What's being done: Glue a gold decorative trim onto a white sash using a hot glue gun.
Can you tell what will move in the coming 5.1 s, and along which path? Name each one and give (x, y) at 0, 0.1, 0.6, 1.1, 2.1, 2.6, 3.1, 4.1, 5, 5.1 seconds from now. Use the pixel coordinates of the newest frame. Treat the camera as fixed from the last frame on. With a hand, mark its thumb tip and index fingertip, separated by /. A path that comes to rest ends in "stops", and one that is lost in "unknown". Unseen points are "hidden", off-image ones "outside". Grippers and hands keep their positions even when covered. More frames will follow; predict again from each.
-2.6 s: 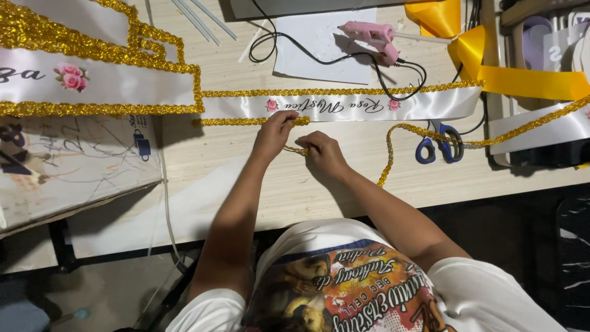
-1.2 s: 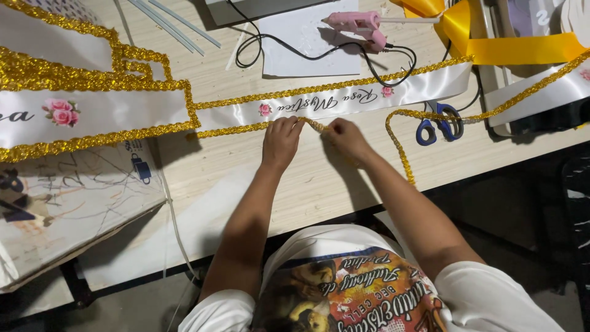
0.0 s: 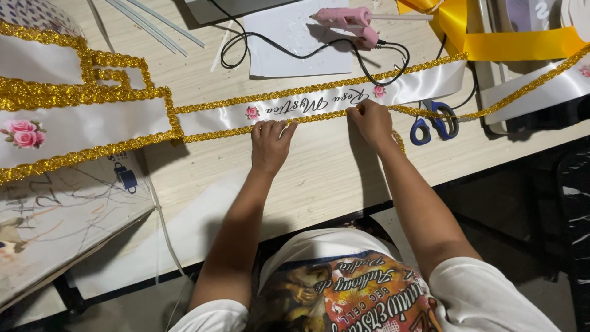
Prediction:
gold decorative trim: (385, 120) (390, 110) (382, 117) (380, 117) (377, 117) (377, 116) (377, 115) (373, 115) (386, 113) (376, 118)
right hand: (348, 108)/(357, 113) (349, 112)/(362, 110) (341, 117)/(341, 110) (345, 120)/(341, 112) (318, 137)/(317, 125) (333, 133)/(330, 123) (339, 133)/(333, 119) (313, 133)/(312, 125) (348, 94)/(348, 83) (335, 103)/(334, 91)

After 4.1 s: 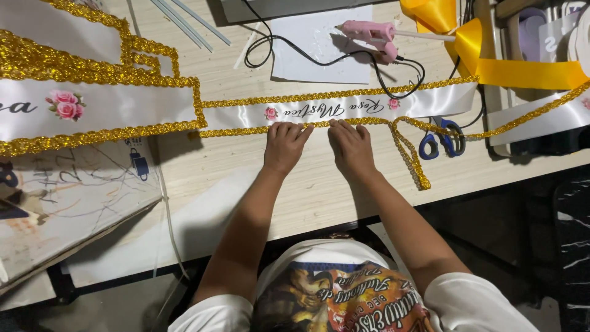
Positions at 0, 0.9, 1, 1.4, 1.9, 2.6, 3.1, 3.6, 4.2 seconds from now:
gold decorative trim: (392, 125) (404, 125) (393, 129) (395, 129) (396, 131) (396, 131) (397, 132) (398, 135) (412, 119)
left hand: (302, 135)/(311, 126) (302, 135)/(312, 127) (300, 136)/(310, 127) (298, 137)/(309, 128) (299, 139)/(310, 130) (299, 139)/(308, 127) (300, 139)/(309, 128) (296, 140)/(306, 130) (293, 136)/(296, 132)
right hand: (331, 137)/(332, 129) (367, 104)/(370, 93) (354, 111)/(355, 99) (315, 146)/(316, 136) (345, 146)/(347, 136) (348, 145)/(348, 137) (327, 147)/(324, 126) (355, 142)/(350, 125) (371, 127)/(376, 118)

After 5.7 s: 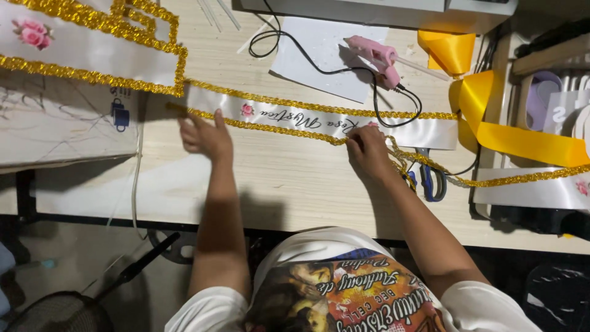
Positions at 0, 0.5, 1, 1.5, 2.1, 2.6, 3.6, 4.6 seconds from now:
white satin sash with lettering: (312, 119) (304, 115) (292, 111) stops
gold decorative trim: (390, 141) (381, 144) (375, 149) (376, 150) (370, 174) (365, 175) (359, 171) (355, 171)
pink hot glue gun: (377, 54) (377, 54) (377, 54) (377, 54) (377, 54) (377, 54) (385, 53) (337, 114)
left hand: (218, 111)/(183, 110) (199, 97)/(183, 98) (190, 113)/(169, 117) (297, 125)/(298, 126) (290, 125)/(287, 124) (296, 131)/(292, 124) stops
right hand: (348, 142)/(351, 137) (340, 140)/(343, 135) (323, 130)/(325, 125) (318, 142)/(322, 134) (437, 191)/(440, 181) (419, 94)/(414, 83) (386, 75)/(391, 61) (342, 129)/(344, 122)

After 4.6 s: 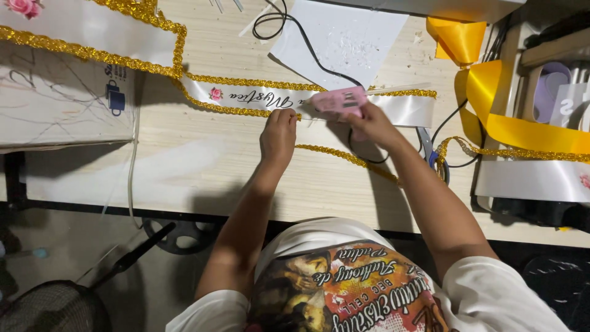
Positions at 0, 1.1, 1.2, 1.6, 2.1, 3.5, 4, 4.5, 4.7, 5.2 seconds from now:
pink hot glue gun: (341, 101) (333, 104) (332, 104) (329, 104) (329, 105) (366, 109) (377, 112) (418, 98) (454, 63) (426, 39)
right hand: (344, 117)/(345, 111) (338, 115)/(340, 110) (337, 116)/(340, 110) (333, 115)/(341, 113) (332, 116)/(340, 113) (368, 121)/(373, 118) (379, 125)/(387, 125) (423, 110)/(422, 106) (444, 82)/(448, 73) (420, 57)/(424, 53)

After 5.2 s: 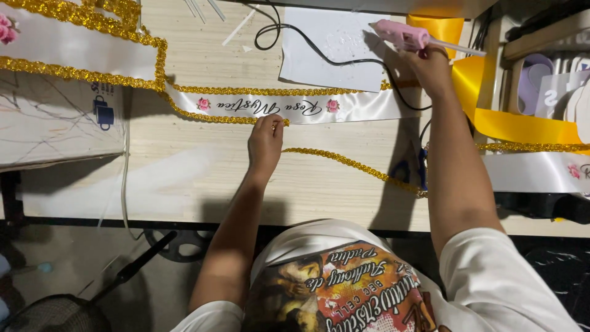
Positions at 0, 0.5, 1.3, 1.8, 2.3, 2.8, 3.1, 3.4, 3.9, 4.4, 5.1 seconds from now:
gold decorative trim: (352, 164) (358, 166) (356, 169) (331, 133) (342, 122) (341, 119) stops
left hand: (282, 123)/(278, 119) (278, 121)/(278, 113) (275, 126)/(276, 120) (276, 126)/(279, 117) (274, 129)/(284, 117) (275, 131)/(284, 117) (275, 131)/(284, 117) (276, 131)/(284, 117) (275, 131)/(283, 117) (275, 132)/(281, 118) (285, 136)/(288, 119)
right hand: (402, 55)/(406, 50) (308, 144)/(302, 141) (289, 156)/(294, 147) (334, 136)/(335, 134) (347, 121)/(353, 120) (346, 117)/(357, 117) (345, 117)/(356, 117) (348, 116)/(356, 111) (346, 118)/(346, 114) (341, 120)/(341, 115) (348, 122)/(345, 114)

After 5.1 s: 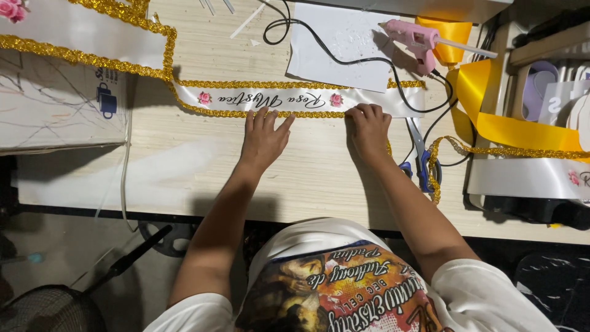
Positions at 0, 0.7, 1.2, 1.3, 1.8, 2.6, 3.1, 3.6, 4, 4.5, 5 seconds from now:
gold decorative trim: (344, 114) (369, 116) (372, 117) (376, 117) (369, 114) (367, 113) (369, 114) (370, 113) (368, 113) (370, 112) (378, 118)
right hand: (351, 121)/(349, 113) (336, 128)/(336, 117) (333, 131)/(331, 112) (340, 126)/(338, 113) (307, 135)/(305, 118) (303, 132)/(300, 117) (316, 135)/(312, 120) (319, 132)/(318, 116) (319, 132)/(316, 116) (327, 131)/(325, 112) (344, 129)/(341, 111)

